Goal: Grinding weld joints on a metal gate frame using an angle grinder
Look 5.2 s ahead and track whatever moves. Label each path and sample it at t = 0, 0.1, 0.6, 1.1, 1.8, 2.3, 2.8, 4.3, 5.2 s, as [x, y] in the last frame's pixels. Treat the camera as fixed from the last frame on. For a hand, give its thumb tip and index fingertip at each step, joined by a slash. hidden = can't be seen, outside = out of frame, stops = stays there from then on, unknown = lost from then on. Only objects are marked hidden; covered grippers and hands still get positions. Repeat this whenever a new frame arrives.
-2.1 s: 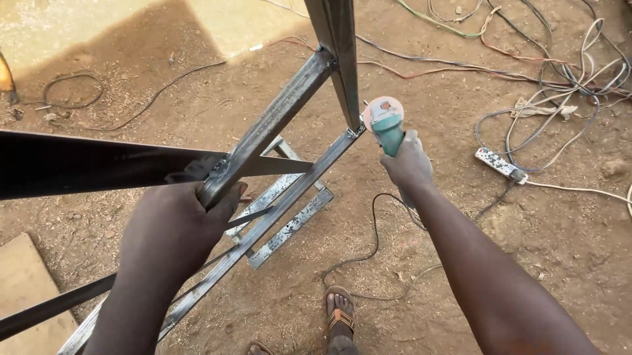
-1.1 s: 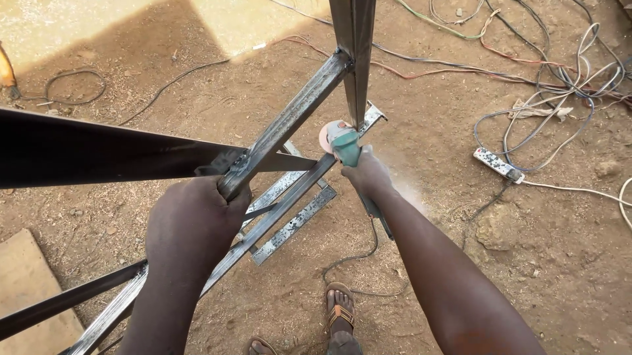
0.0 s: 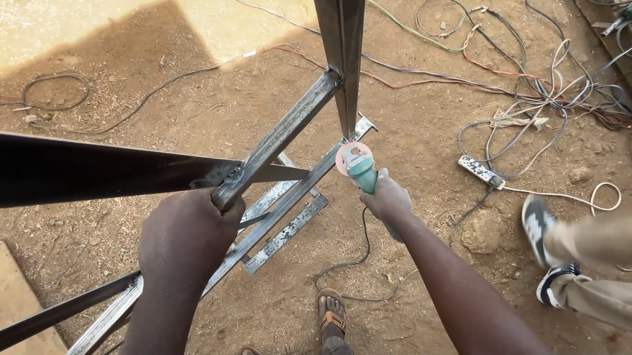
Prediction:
teal angle grinder: [366, 180] [369, 181] [350, 198] [335, 207] [307, 231] [358, 190] [290, 247] [316, 340] [253, 301]
left hand: [239, 205]/[221, 234] [239, 204]/[223, 233] [230, 195]/[212, 233] [226, 194]/[212, 229] [236, 192]/[218, 205] [237, 196]/[219, 194] [241, 194]/[220, 185] [161, 315]/[138, 304] outside
right hand: [362, 198]/[376, 183] [365, 197]/[380, 182] [348, 217]/[357, 203] [339, 224]/[345, 210] [314, 249]/[323, 231] [351, 210]/[365, 197] [296, 268]/[303, 248] [272, 269]/[277, 263] [242, 317]/[259, 287]

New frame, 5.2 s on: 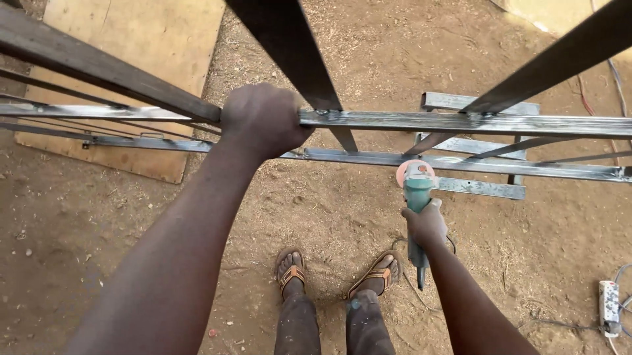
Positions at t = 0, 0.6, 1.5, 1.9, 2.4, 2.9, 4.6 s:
teal angle grinder: [418, 209] [342, 197] [323, 195] [320, 191] [314, 198] [307, 192] [276, 255]
left hand: [300, 126]/[288, 125] [310, 104]/[288, 104] [312, 99]/[287, 100] [307, 100]/[285, 110] [294, 102]/[283, 108] [306, 105]/[296, 98] unknown
right hand: [402, 211]/[429, 204] [336, 208]/[349, 200] [320, 186]/[312, 190] [314, 183]/[305, 192] [306, 195]/[306, 196] [299, 189]/[304, 188] [264, 254]/[261, 243]

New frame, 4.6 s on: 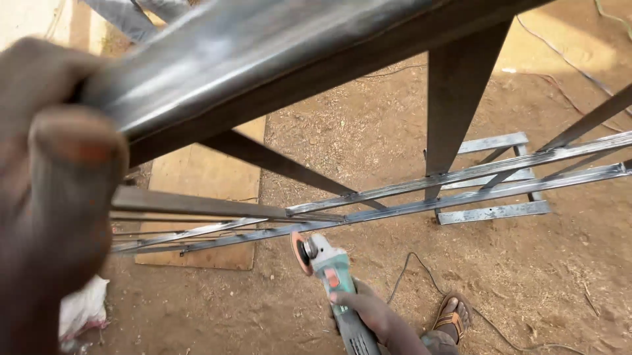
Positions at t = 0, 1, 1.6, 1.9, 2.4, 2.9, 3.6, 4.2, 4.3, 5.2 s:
teal angle grinder: [342, 296] [267, 281] [266, 263] [260, 260] [217, 267] [187, 283] [246, 325] [253, 288] [262, 320] outside
right hand: [333, 295]/[329, 290] [249, 283]/[258, 277] [233, 259]/[259, 248] [228, 267]/[246, 253] [180, 247]/[205, 239] [141, 261]/[181, 234] [194, 276]/[232, 247] [236, 280]/[246, 289] [244, 318]/[257, 317] outside

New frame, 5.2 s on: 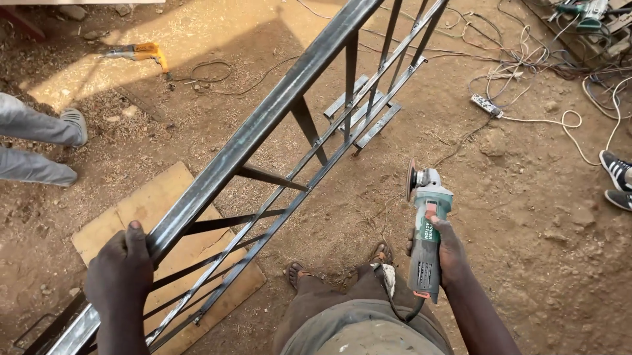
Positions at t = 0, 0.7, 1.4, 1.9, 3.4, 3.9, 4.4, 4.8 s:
teal angle grinder: [429, 232] [545, 172] [566, 71] outside hidden hidden outside outside
left hand: [132, 223]/[147, 254] [380, 27]/[347, 49] outside outside outside outside outside outside
right hand: [433, 219]/[418, 225] [548, 157]/[527, 169] [569, 59]/[552, 75] outside unknown

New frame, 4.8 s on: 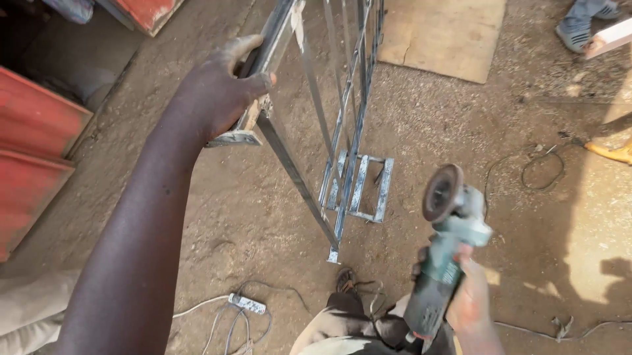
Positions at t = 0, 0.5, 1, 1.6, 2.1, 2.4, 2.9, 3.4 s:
teal angle grinder: [446, 256] [387, 231] [341, 247] [315, 194] [315, 184] [314, 175] [328, 249] [326, 270]
left hand: [271, 77]/[258, 35] [256, 41]/[224, 32] [200, 34]/[194, 19] [170, 6]/[170, 2] outside/[166, 14] [151, 6]/[173, 15] [173, 29]/[202, 48] [232, 116]/[280, 95]
right hand: [462, 247]/[433, 241] [384, 215]/[371, 224] [329, 246]/[336, 240] [293, 197]/[309, 176] [298, 194]/[310, 174] [295, 188]/[310, 162] [313, 251]/[322, 240] [316, 267]/[327, 269]

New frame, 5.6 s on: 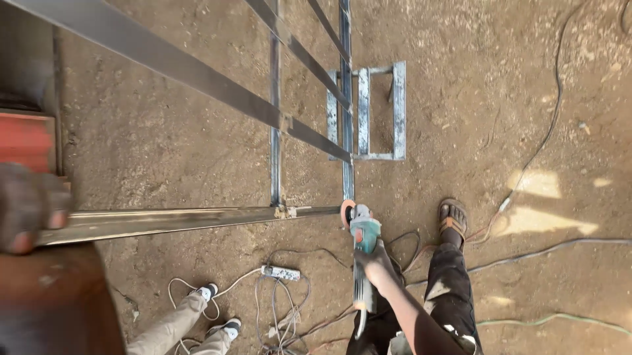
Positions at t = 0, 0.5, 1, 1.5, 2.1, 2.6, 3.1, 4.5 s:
teal angle grinder: [363, 251] [311, 272] [312, 268] [320, 274] [331, 278] [348, 190] [150, 77] outside
left hand: outside outside outside outside [27, 153]/[6, 148] [7, 152]/[71, 180] outside/[53, 205] [61, 162]/[120, 154]
right hand: [354, 252]/[358, 244] [294, 295]/[304, 259] [299, 286]/[315, 269] [305, 290]/[321, 272] [313, 294]/[326, 268] [331, 188]/[339, 186] [79, 111]/[126, 42] [92, 120]/outside

